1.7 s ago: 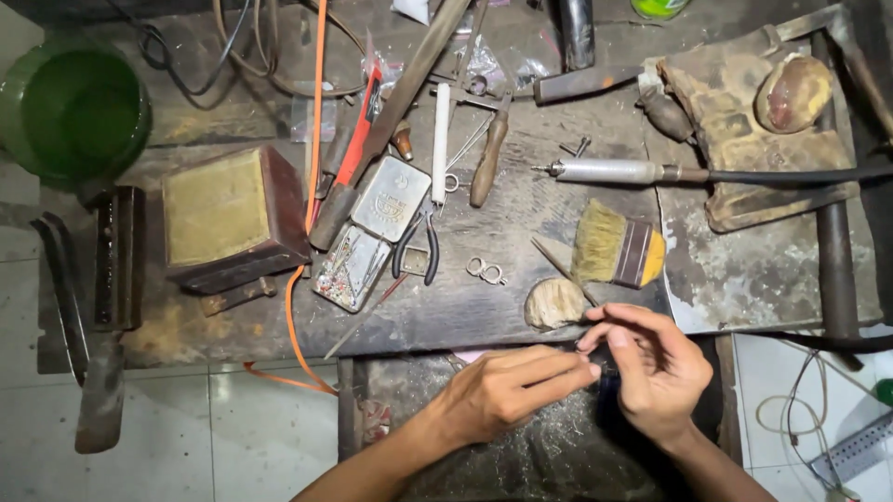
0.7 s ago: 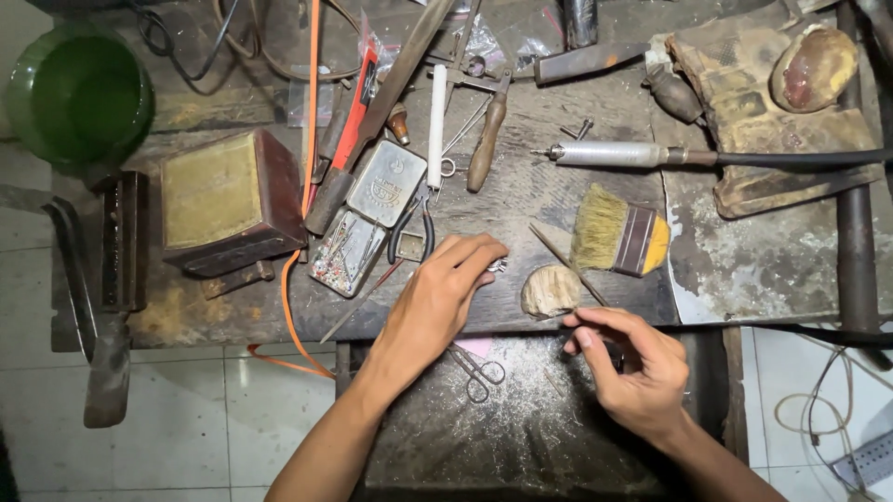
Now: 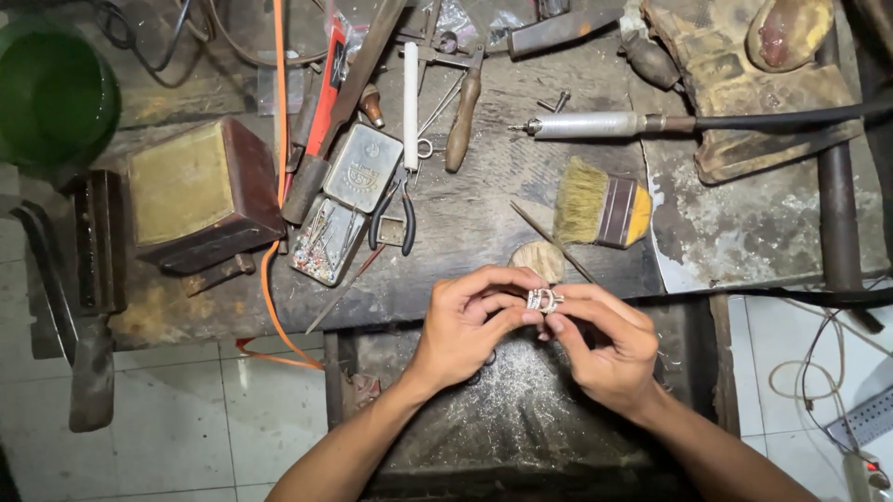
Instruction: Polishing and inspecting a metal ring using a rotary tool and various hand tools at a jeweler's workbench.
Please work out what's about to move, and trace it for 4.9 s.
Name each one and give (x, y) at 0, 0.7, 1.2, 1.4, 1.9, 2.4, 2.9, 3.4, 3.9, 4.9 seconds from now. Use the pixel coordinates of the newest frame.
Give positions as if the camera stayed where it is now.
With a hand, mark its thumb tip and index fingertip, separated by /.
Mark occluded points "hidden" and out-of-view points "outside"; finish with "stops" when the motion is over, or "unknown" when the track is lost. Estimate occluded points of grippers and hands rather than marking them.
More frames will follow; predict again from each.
left hand: (542, 315)/(539, 285) (541, 316)/(536, 275) (526, 303)/(516, 254) (527, 306)/(514, 253) (534, 311)/(513, 251) (538, 315)/(525, 263) (541, 321)/(517, 251) (534, 316)/(510, 250) (531, 315)/(510, 253) (537, 318)/(514, 256)
right hand: (551, 314)/(550, 309) (546, 314)/(548, 317) (552, 356)/(530, 292) (546, 363)/(527, 295) (547, 370)/(526, 296) (531, 379)/(515, 308) (557, 367)/(518, 293) (560, 382)/(513, 294) stops

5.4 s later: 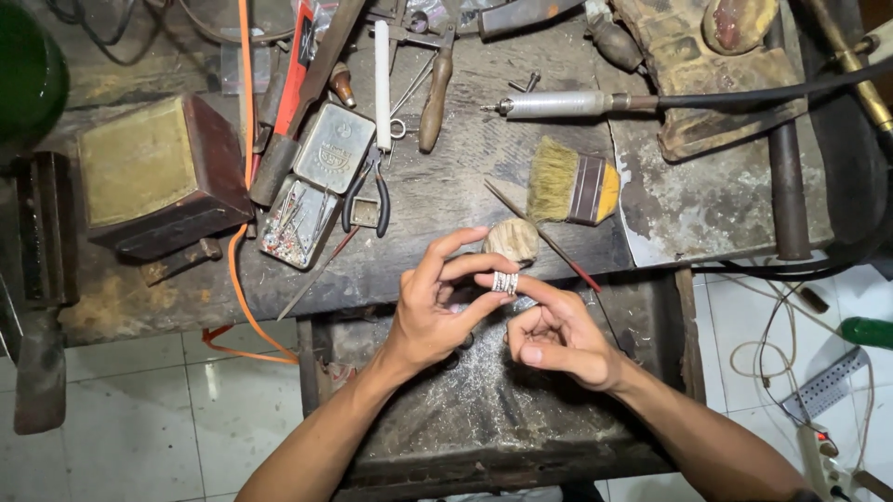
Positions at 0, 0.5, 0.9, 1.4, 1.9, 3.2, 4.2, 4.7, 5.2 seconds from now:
left hand: (510, 296)/(486, 231) (503, 289)/(483, 234) (510, 293)/(486, 233) (506, 288)/(493, 235) (511, 292)/(493, 234) (511, 298)/(481, 237) (512, 298)/(495, 257) (504, 293)/(490, 258) (511, 295)/(504, 255)
right hand: (525, 356)/(490, 277) (529, 355)/(496, 282) (532, 353)/(493, 280) (549, 343)/(487, 277) (546, 343)/(485, 274) (541, 343)/(486, 277) (542, 350)/(493, 279) stops

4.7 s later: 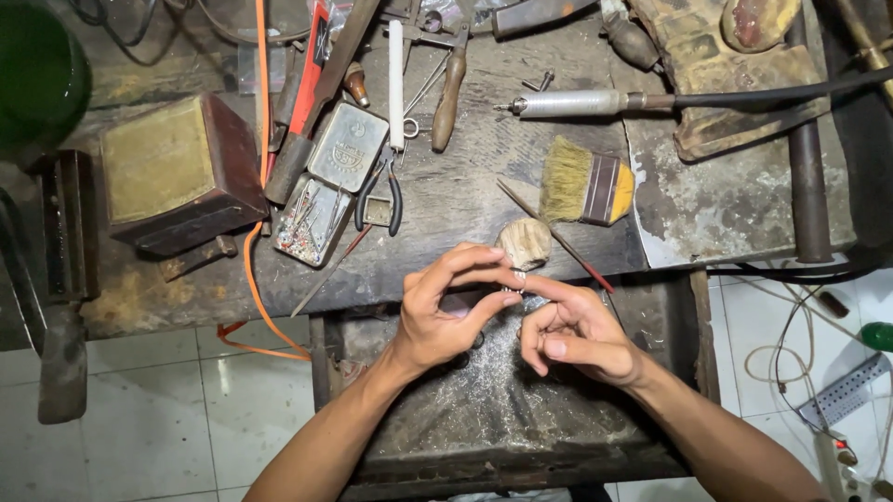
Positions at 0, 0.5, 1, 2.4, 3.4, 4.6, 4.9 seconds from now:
left hand: (517, 292)/(504, 256) (524, 293)/(517, 253) (525, 295)/(519, 256) (526, 294)/(510, 240) (516, 289)/(507, 233) stops

